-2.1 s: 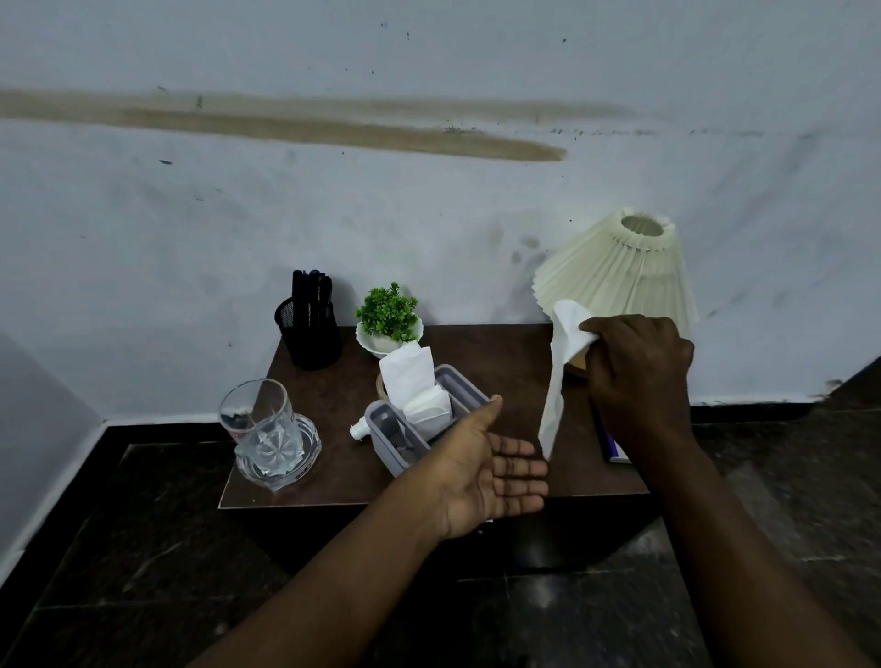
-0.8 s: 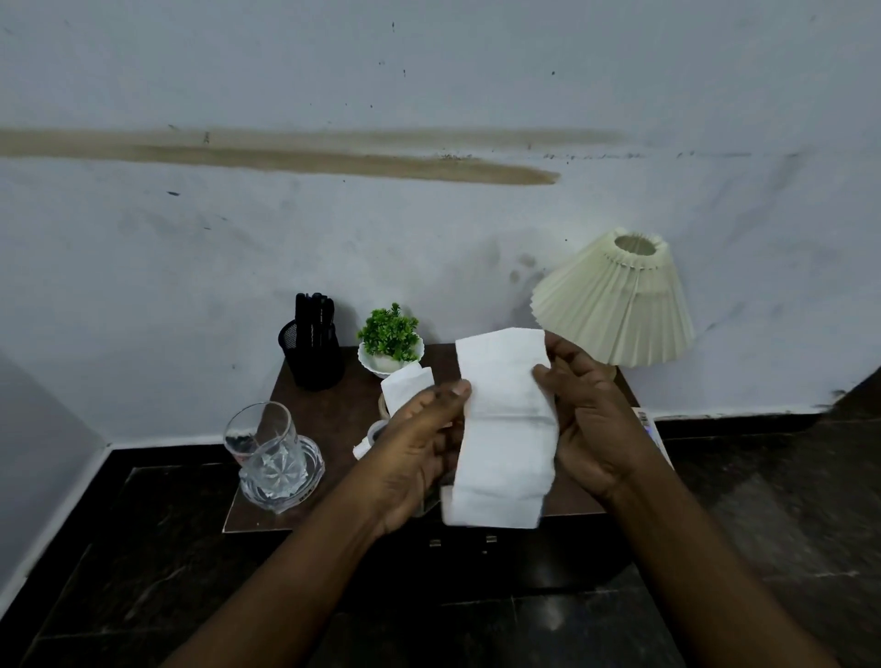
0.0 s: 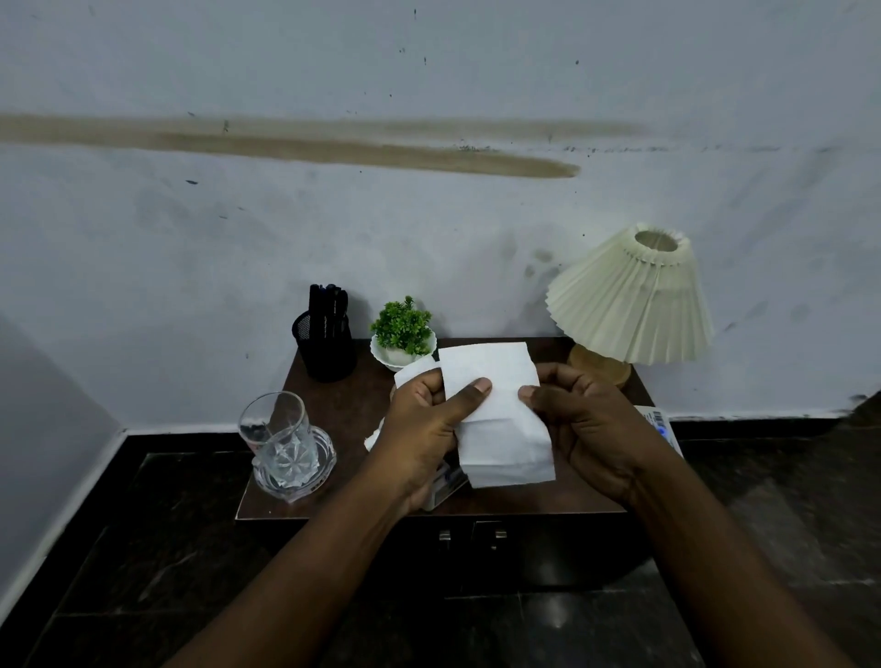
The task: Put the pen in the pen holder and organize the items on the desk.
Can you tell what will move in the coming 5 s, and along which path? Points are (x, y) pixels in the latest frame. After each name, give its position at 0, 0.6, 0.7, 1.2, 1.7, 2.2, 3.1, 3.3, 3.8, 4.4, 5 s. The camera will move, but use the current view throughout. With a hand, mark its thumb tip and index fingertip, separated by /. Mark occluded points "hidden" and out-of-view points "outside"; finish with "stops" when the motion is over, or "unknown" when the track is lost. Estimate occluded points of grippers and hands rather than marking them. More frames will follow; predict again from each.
white paper tissue: (497, 413) (478, 420) (484, 418) (495, 370) (502, 464) (498, 419) (501, 412) (493, 418) (506, 435) (508, 410) (494, 403)
left hand: (485, 386)/(485, 374) (474, 381)/(469, 371) (476, 379)/(469, 371) (480, 372)/(494, 373) (470, 395)/(487, 390) (471, 404)/(476, 390) (457, 381)/(471, 367) (456, 390)/(460, 357) (475, 404)/(454, 354) (457, 396)/(458, 345) (471, 410)/(464, 382)
right hand: (519, 391)/(511, 379) (508, 404)/(506, 369) (514, 396)/(511, 369) (488, 408)/(468, 400) (513, 380)/(497, 393) (524, 381)/(517, 378) (547, 381)/(528, 367) (542, 360)/(517, 357) (524, 373)/(511, 368) (527, 391)/(516, 384) (545, 357)/(514, 360)

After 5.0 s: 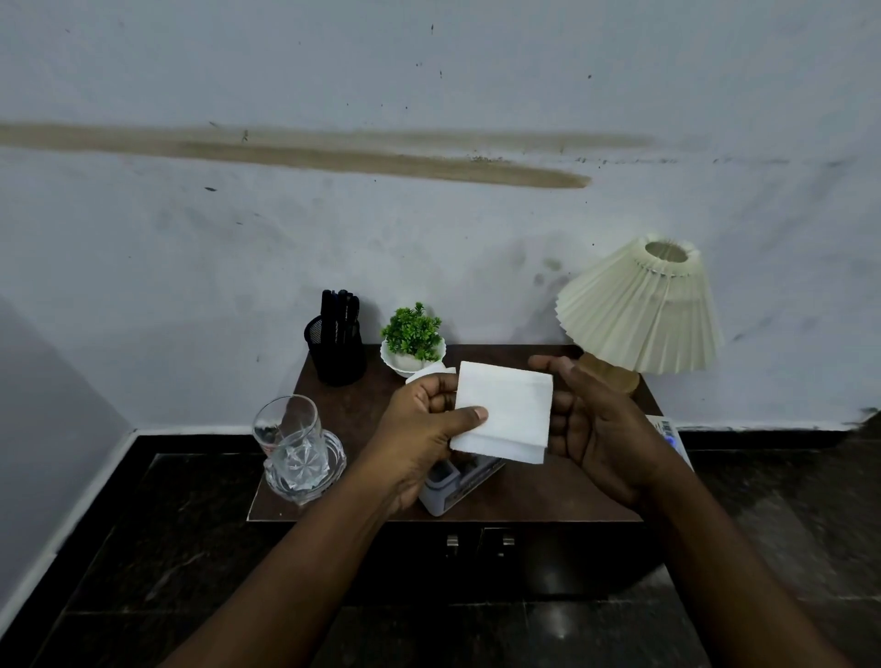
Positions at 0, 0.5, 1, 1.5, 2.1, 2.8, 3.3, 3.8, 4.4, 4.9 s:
white paper tissue: (504, 410) (503, 404) (509, 410) (501, 410) (467, 399) (468, 437) (465, 439) (461, 435) (453, 413) (456, 420)
left hand: (482, 417)/(475, 389) (475, 402)/(478, 390) (456, 383)/(476, 388) (483, 417)/(475, 387) (453, 418)/(454, 395) (464, 434)/(460, 418) (457, 441)/(462, 419) (450, 445)/(450, 432) (440, 406)/(442, 400) (441, 431)/(444, 423)
right hand: (555, 365)/(524, 368) (525, 404)/(516, 376) (532, 410)/(532, 407) (523, 399)/(516, 380) (483, 391)/(476, 383) (477, 423)/(468, 423) (475, 427)/(465, 425) (492, 470)/(476, 453) (483, 447)/(449, 435) (479, 463)/(453, 451)

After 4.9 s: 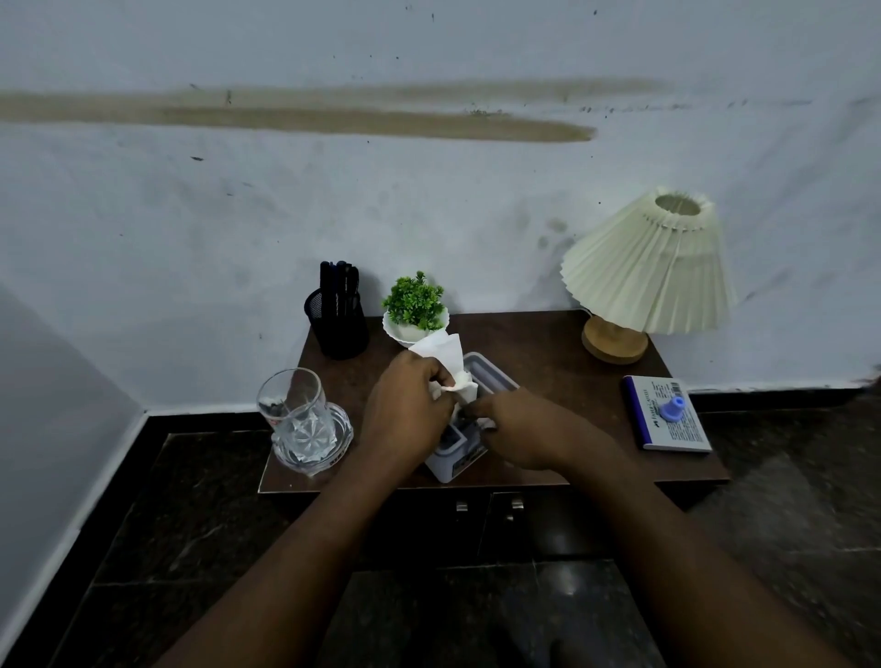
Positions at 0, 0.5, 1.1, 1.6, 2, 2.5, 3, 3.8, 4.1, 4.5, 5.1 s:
white paper tissue: (463, 388) (462, 388) (465, 395) (461, 400) (509, 347) (537, 351) (505, 337) (507, 309) stops
grey plastic desk organizer: (461, 435) (462, 436) (465, 432) (464, 424) (509, 370) (534, 374) (506, 359) (511, 328) stops
roll of beige tape: hidden hidden hidden hidden (411, 361) (433, 377) (412, 402) stops
left hand: (447, 399)/(451, 390) (454, 389)/(448, 388) (458, 379)/(449, 384) (428, 392)/(402, 420) (468, 368)/(458, 370) (452, 414)/(440, 407) (479, 372)/(480, 352) (472, 314)/(476, 316) (471, 311)/(473, 311) (473, 309)/(472, 309) (470, 309)/(465, 305)
right hand: (487, 430)/(461, 418) (485, 424)/(462, 414) (495, 384)/(482, 391) (495, 402)/(506, 393) (535, 360)/(555, 360) (563, 362)/(578, 377) (542, 352)/(544, 353) (539, 329)/(533, 319) (542, 325)/(536, 318) stops

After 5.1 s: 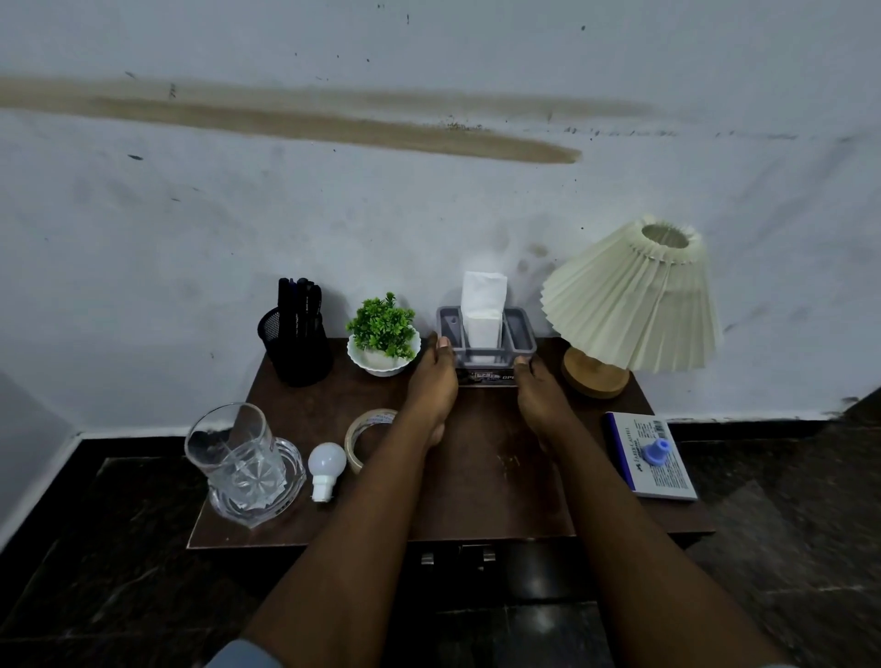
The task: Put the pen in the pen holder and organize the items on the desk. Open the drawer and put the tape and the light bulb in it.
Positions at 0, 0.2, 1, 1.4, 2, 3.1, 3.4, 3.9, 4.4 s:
roll of beige tape: (372, 439) (372, 439) (372, 439) (372, 439) (381, 449) (424, 456) stops
white light bulb: (326, 468) (326, 468) (326, 468) (326, 468) hidden (356, 439) (386, 541) (396, 657) outside
dark wooden cabinet door: (275, 565) (275, 565) (275, 565) (275, 565) (275, 565) (275, 565) (275, 565) (338, 665) outside
left hand: (443, 336)/(438, 330) (442, 336)/(441, 333) (444, 332)/(461, 341) (422, 321)/(430, 339) (357, 480)/(344, 441) (391, 423)/(350, 410) (421, 489)/(404, 444) (433, 571)/(426, 580) (400, 666)/(427, 607)
right hand: (522, 353)/(515, 343) (522, 353)/(514, 343) (521, 362)/(515, 354) (471, 410)/(480, 408) (403, 486)/(390, 443) (424, 545)/(440, 562) (432, 612)/(441, 589) (407, 608)/(413, 575) outside

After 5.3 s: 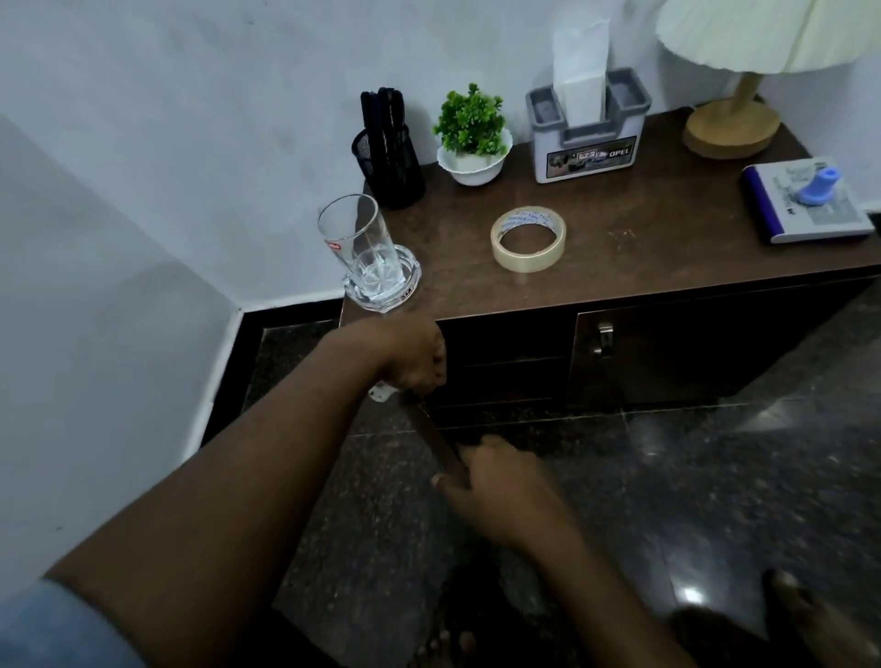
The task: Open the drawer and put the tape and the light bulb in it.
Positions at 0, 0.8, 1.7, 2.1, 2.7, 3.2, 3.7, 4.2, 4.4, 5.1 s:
roll of beige tape: (529, 238) (529, 238) (529, 238) (529, 238) (529, 238) (529, 238) (530, 237) (540, 378) (556, 384) (544, 333)
white light bulb: (383, 391) (393, 388) (555, 398) (615, 446) (648, 371) (674, 312) (483, 283) (452, 394) (450, 392) (507, 363)
dark wooden cabinet door: (420, 434) (359, 461) (362, 383) stops
dark wooden cabinet door: (695, 347) (695, 347) (726, 366) (748, 408) outside outside outside stops
left hand: (428, 384)/(434, 381) (431, 385)/(443, 380) (615, 403)/(631, 369) (662, 465)/(698, 467) (830, 436)/outside (699, 309)/(713, 298) (482, 239)/(509, 256) (472, 388)/(465, 399) (471, 382)/(458, 391) (509, 351)/(514, 352)
right hand: (435, 471)/(454, 456) (339, 471)/(385, 432) (689, 374)/(635, 399) (753, 334)/(790, 339) outside/(879, 366) outside (545, 277)/(539, 231) (554, 425)/(559, 409) (568, 417)/(568, 399) (520, 374)/(523, 355)

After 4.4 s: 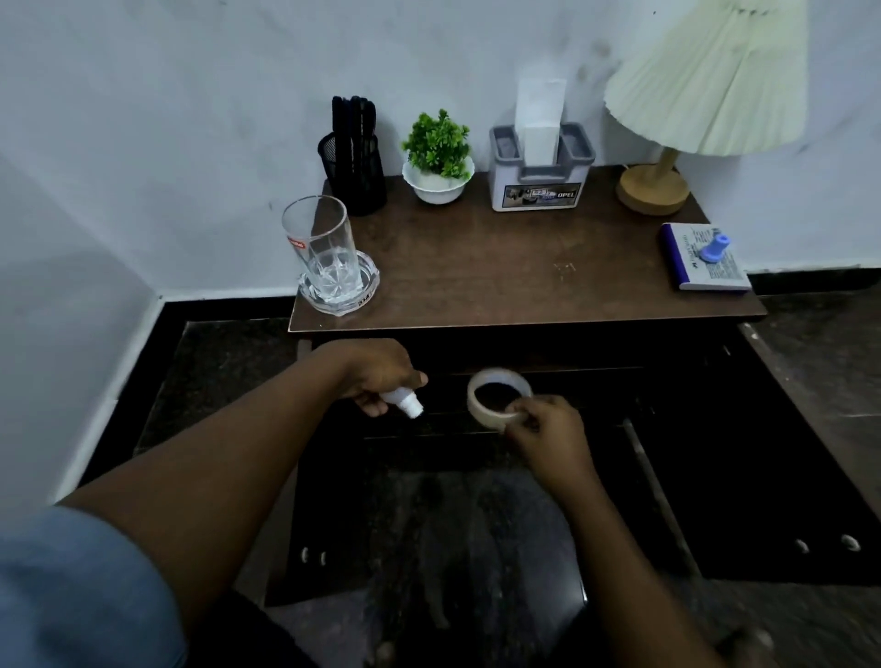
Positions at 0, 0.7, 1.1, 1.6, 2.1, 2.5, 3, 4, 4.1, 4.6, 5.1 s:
roll of beige tape: (498, 398) (490, 350) (491, 351) (483, 344) (481, 344) (481, 343) (481, 343) (481, 343) (481, 343) hidden hidden
white light bulb: (402, 399) (455, 375) (541, 348) (534, 340) (542, 341) (561, 342) (550, 344) (530, 340) stops
left hand: (422, 391)/(409, 399) (458, 364)/(462, 365) (477, 405)/(489, 370) (476, 403)/(481, 362) (470, 407)/(480, 368) (475, 412)/(485, 364) (476, 407)/(487, 364) (483, 408)/(491, 361) (481, 411)/(491, 356) (486, 401)/(479, 369) (323, 332)/(275, 276)
right hand: (507, 428)/(508, 412) (467, 387)/(470, 368) (547, 361)/(553, 368) (532, 355)/(547, 366) (530, 364)/(550, 364) (544, 388)/(559, 364) (565, 359)/(572, 358) (513, 360)/(524, 338) (517, 360)/(538, 340) (488, 370)/(495, 368) (336, 278)/(373, 206)

